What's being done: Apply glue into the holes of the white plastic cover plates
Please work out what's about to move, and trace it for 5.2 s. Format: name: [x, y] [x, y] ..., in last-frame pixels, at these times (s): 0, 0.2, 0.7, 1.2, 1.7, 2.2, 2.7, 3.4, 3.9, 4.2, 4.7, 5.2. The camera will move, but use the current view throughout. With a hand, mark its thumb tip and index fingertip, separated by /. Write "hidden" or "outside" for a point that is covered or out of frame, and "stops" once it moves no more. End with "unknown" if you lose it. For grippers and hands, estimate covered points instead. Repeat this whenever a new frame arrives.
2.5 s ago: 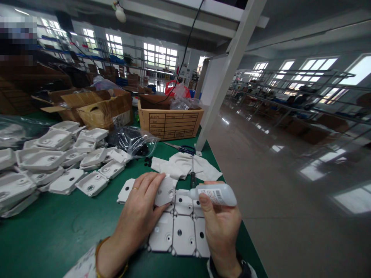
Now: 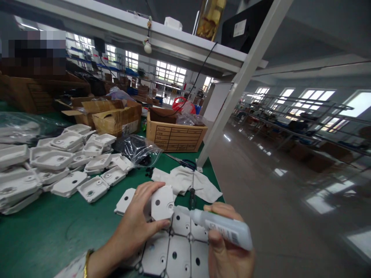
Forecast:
glue bottle: [223, 227] [224, 225] [234, 203] [220, 201] [221, 202] [213, 204] [218, 205] [219, 209] [220, 216] [221, 221] [209, 248] [203, 258]
white plastic cover plate: [162, 203] [163, 203] [125, 201] [107, 241] [107, 233] stops
white plastic cover plate: [93, 189] [93, 189] [93, 189] [93, 189] [105, 187] [163, 205] [163, 211] [164, 211] [164, 211] [164, 211] [164, 211] [161, 211]
left hand: [166, 217]/[164, 186] [167, 216]/[165, 186] [127, 221]/[129, 188] [111, 224]/[117, 199] [112, 193]/[108, 178] [161, 189]/[174, 193] [162, 192]/[176, 200] [163, 193]/[174, 199] [165, 196]/[173, 200] [165, 196]/[173, 200] [163, 195]/[173, 198] [161, 192]/[176, 205]
right hand: [213, 230]/[214, 214] [213, 227]/[214, 214] [242, 198]/[237, 197] [228, 197]/[224, 196] [228, 197]/[224, 196] [220, 196]/[216, 194] [223, 196]/[218, 194] [214, 204]/[216, 197] [207, 214]/[213, 207] [205, 216]/[213, 209] [190, 238]/[200, 224] [182, 254]/[198, 231]

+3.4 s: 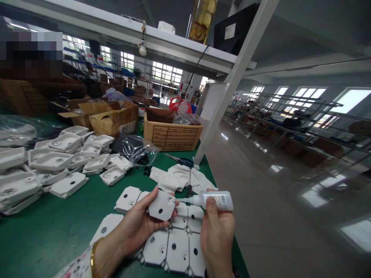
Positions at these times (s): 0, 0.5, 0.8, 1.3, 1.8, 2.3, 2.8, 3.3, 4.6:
glue bottle: [213, 201] [213, 207] [214, 211] [201, 232] [195, 240] [215, 213] [238, 188] [239, 196] [238, 198]
white plastic cover plate: [162, 206] [162, 206] [162, 206] [162, 206] [160, 206] [160, 209] [164, 208] outside [195, 270]
left hand: [161, 189]/[172, 195] [163, 192]/[170, 195] [162, 192]/[171, 195] [161, 190]/[170, 193] [159, 187]/[173, 199] [160, 188]/[175, 202] [163, 192]/[168, 192] outside [203, 198]/[197, 192]
right hand: [208, 196]/[211, 191] [202, 205]/[207, 199] [199, 207]/[207, 201] [184, 225]/[194, 212] [177, 238]/[191, 218] [203, 212]/[207, 203] [244, 183]/[240, 186] [247, 196]/[240, 196] [246, 194]/[240, 197]

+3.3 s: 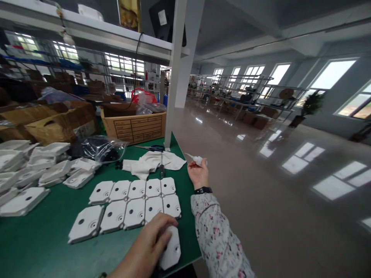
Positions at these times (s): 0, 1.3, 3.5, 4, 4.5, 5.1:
white plastic cover plate: [86, 222] [86, 222] [86, 222] [86, 222] [86, 222] [92, 215]
white plastic cover plate: [169, 247] [176, 218] stops
dark-handled screwdriver: [162, 170] [162, 166] [128, 159] stops
left hand: [172, 229]/[177, 226] [170, 169]/[166, 167] unknown

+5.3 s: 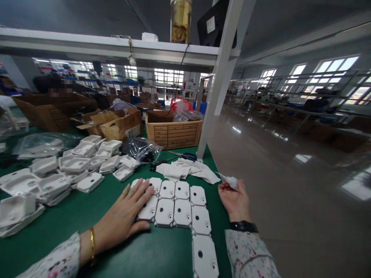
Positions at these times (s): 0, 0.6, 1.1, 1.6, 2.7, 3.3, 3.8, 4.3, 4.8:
glue bottle: [231, 182] [232, 183] [230, 183] [216, 182] [208, 182] stops
white plastic cover plate: [123, 173] [115, 175] [160, 181] [166, 186] [169, 186] stops
left hand: [148, 221]/[153, 188] [118, 179]/[113, 181] [154, 174]/[164, 174] [157, 177]/[169, 174] [162, 180]/[170, 176] stops
right hand: [238, 180]/[235, 181] [234, 182]/[233, 182] [235, 181]/[231, 181] [222, 177]/[219, 178] [210, 175]/[210, 177] [209, 176]/[210, 177] [209, 175]/[210, 176] [208, 175]/[208, 176] [206, 176]/[207, 176]

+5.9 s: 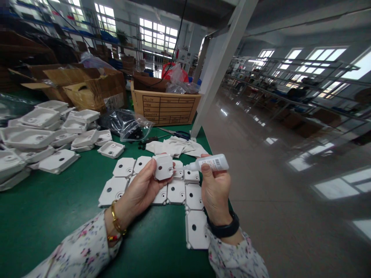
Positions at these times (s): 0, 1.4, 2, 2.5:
glue bottle: [211, 163] [209, 171] [200, 188] [206, 187]
right hand: [202, 164]/[206, 158] [194, 171]/[200, 165] [181, 188]/[190, 173] [186, 188]/[196, 173]

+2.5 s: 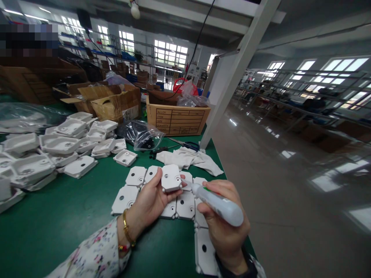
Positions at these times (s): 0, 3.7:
glue bottle: [219, 205] [239, 177]
left hand: [164, 169]/[177, 170] [202, 231]/[209, 215]
right hand: [198, 204]/[209, 189] [250, 174]/[241, 174]

